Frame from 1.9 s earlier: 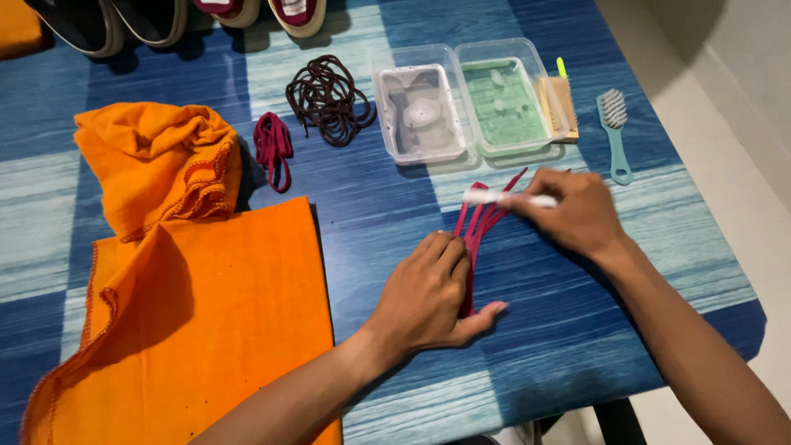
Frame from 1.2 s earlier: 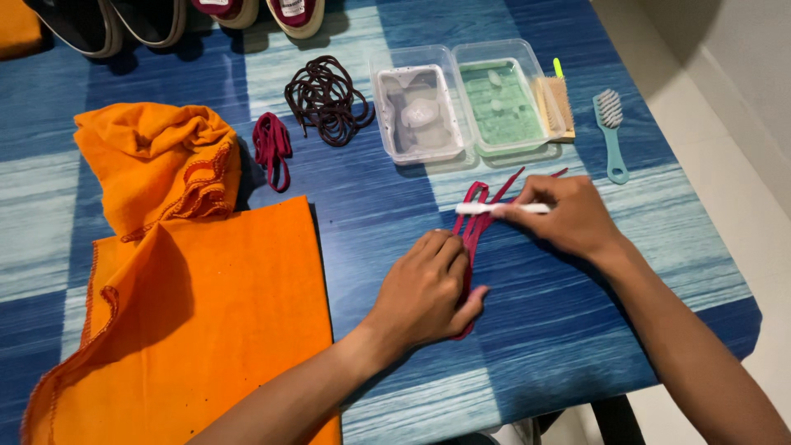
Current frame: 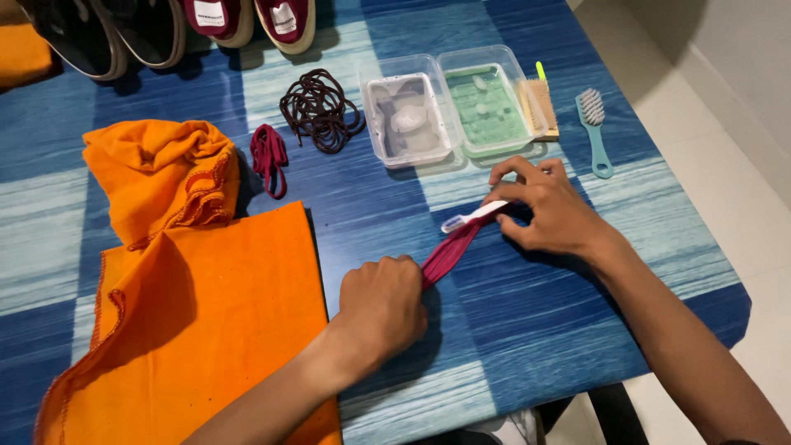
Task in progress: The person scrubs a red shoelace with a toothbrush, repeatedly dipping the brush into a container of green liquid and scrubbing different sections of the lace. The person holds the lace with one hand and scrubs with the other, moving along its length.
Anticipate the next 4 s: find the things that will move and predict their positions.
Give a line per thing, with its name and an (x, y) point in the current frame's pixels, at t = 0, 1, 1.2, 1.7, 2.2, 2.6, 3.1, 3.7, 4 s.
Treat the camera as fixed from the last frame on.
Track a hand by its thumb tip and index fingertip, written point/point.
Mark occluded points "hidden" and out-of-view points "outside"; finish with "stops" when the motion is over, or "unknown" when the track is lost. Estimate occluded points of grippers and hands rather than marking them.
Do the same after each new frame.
white toothbrush: (484, 211) (535, 162) (520, 184) (551, 162) (528, 184) (528, 193) (521, 182) (503, 183) (513, 210)
red shoelace: (452, 250) (482, 210) (493, 229) (499, 221) (499, 224) (492, 234) (478, 223) (469, 209) (471, 200)
left hand: (414, 312)/(400, 288) (450, 254)/(450, 264) (451, 286)/(458, 289) (457, 280)/(435, 268) (446, 280)/(454, 255) (446, 286)/(451, 288) (445, 292)/(450, 291) (441, 277)/(451, 267) (442, 282)/(440, 267)
right hand: (499, 222)/(490, 206) (527, 175)/(527, 157) (545, 214)/(520, 185) (563, 189)/(557, 178) (559, 200)/(519, 174) (531, 200)/(525, 191) (537, 195)/(507, 180) (504, 196)/(497, 163) (506, 222)/(509, 216)

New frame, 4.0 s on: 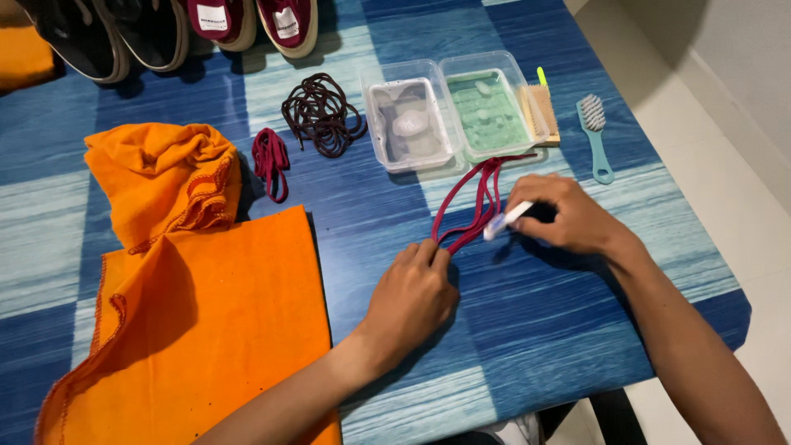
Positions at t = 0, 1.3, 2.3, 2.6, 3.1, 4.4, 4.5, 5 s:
white toothbrush: (514, 214) (522, 131) (487, 242) (484, 247) (477, 238) (479, 243) (487, 218) (487, 212)
red shoelace: (472, 204) (466, 201) (465, 196) (463, 197) (461, 195) (453, 196) stops
left hand: (443, 285)/(441, 271) (459, 284)/(460, 273) (443, 269)/(443, 269) (433, 259)/(428, 260) (432, 270)/(434, 265) stops
right hand: (507, 225)/(510, 219) (536, 139)/(528, 131) (493, 243)/(483, 235) (487, 248)/(479, 243) (485, 242)/(482, 240) (486, 248)/(484, 246) (496, 224)/(495, 223) (496, 222)/(496, 216)

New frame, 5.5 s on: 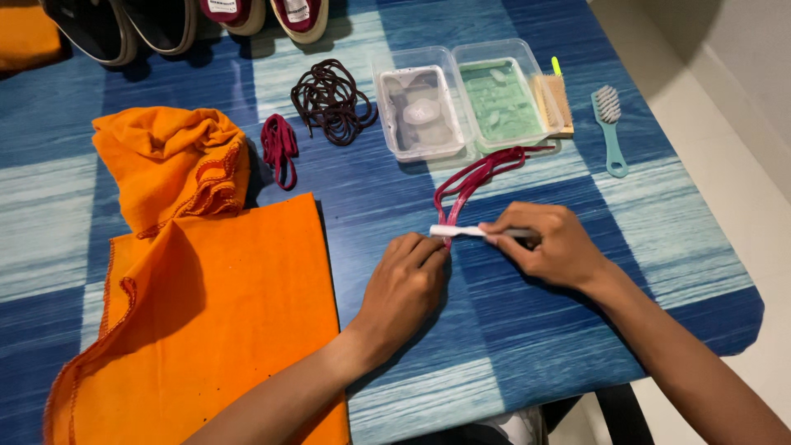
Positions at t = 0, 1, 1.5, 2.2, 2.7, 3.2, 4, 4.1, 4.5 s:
white toothbrush: (482, 231) (491, 225) (492, 221) (504, 196) (504, 209) (497, 208) (503, 201) (496, 210) (501, 204)
red shoelace: (465, 184) (470, 185) (471, 182) (464, 195) (480, 178) stops
left hand: (442, 258)/(449, 256) (441, 258)/(446, 257) (440, 257)/(445, 258) (442, 259)/(444, 262) (467, 232)/(458, 215) (458, 226)/(455, 226) (458, 231)/(455, 234) stops
right hand: (486, 238)/(483, 233) (493, 232)/(491, 228) (498, 229)/(497, 223) (513, 209)/(510, 200) (509, 216)/(508, 211) (506, 213)/(509, 211) (506, 209)/(510, 204) (499, 219)/(502, 213) (500, 209)/(506, 206)

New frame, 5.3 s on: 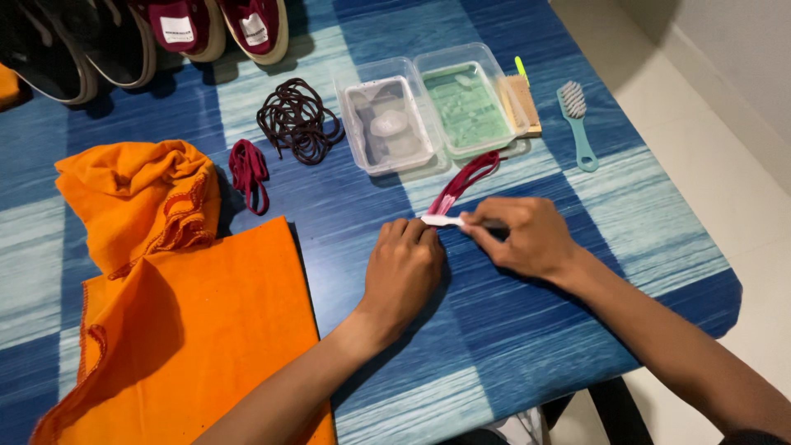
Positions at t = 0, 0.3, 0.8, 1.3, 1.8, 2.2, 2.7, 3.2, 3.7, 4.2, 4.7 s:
white toothbrush: (463, 221) (467, 213) (466, 210) (466, 219) (467, 223) (478, 198) (485, 191) (495, 182) (488, 188) (467, 217) (473, 207)
left hand: (435, 240)/(432, 242) (434, 239)/(431, 241) (435, 241)/(431, 243) (438, 241)/(431, 243) (434, 241)/(430, 245) (434, 243)/(429, 244) (431, 243)/(428, 243) (431, 243)/(426, 242) (438, 233)/(430, 218) (435, 238)/(431, 235) (433, 238)/(431, 235)
right hand: (465, 229)/(470, 225) (470, 222)/(475, 215) (470, 219)/(475, 212) (468, 228)/(470, 222) (472, 230)/(473, 225) (485, 204)/(486, 201) (492, 197)/(499, 195) (501, 189)/(508, 188) (491, 193)/(499, 194) (467, 222)/(473, 216) (474, 216)/(482, 212)

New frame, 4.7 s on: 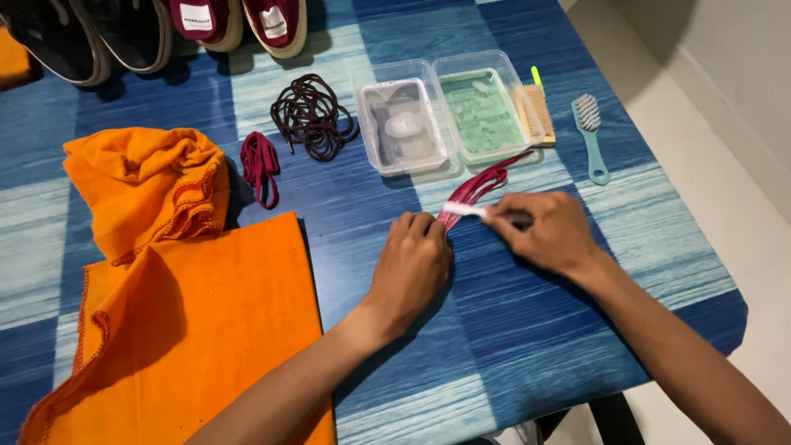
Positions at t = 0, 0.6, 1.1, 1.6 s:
white toothbrush: (484, 213) (489, 204) (489, 200) (489, 194)
right hand: (484, 221)/(493, 218) (493, 209)/(498, 207) (493, 204)/(498, 205) (494, 203)/(493, 200)

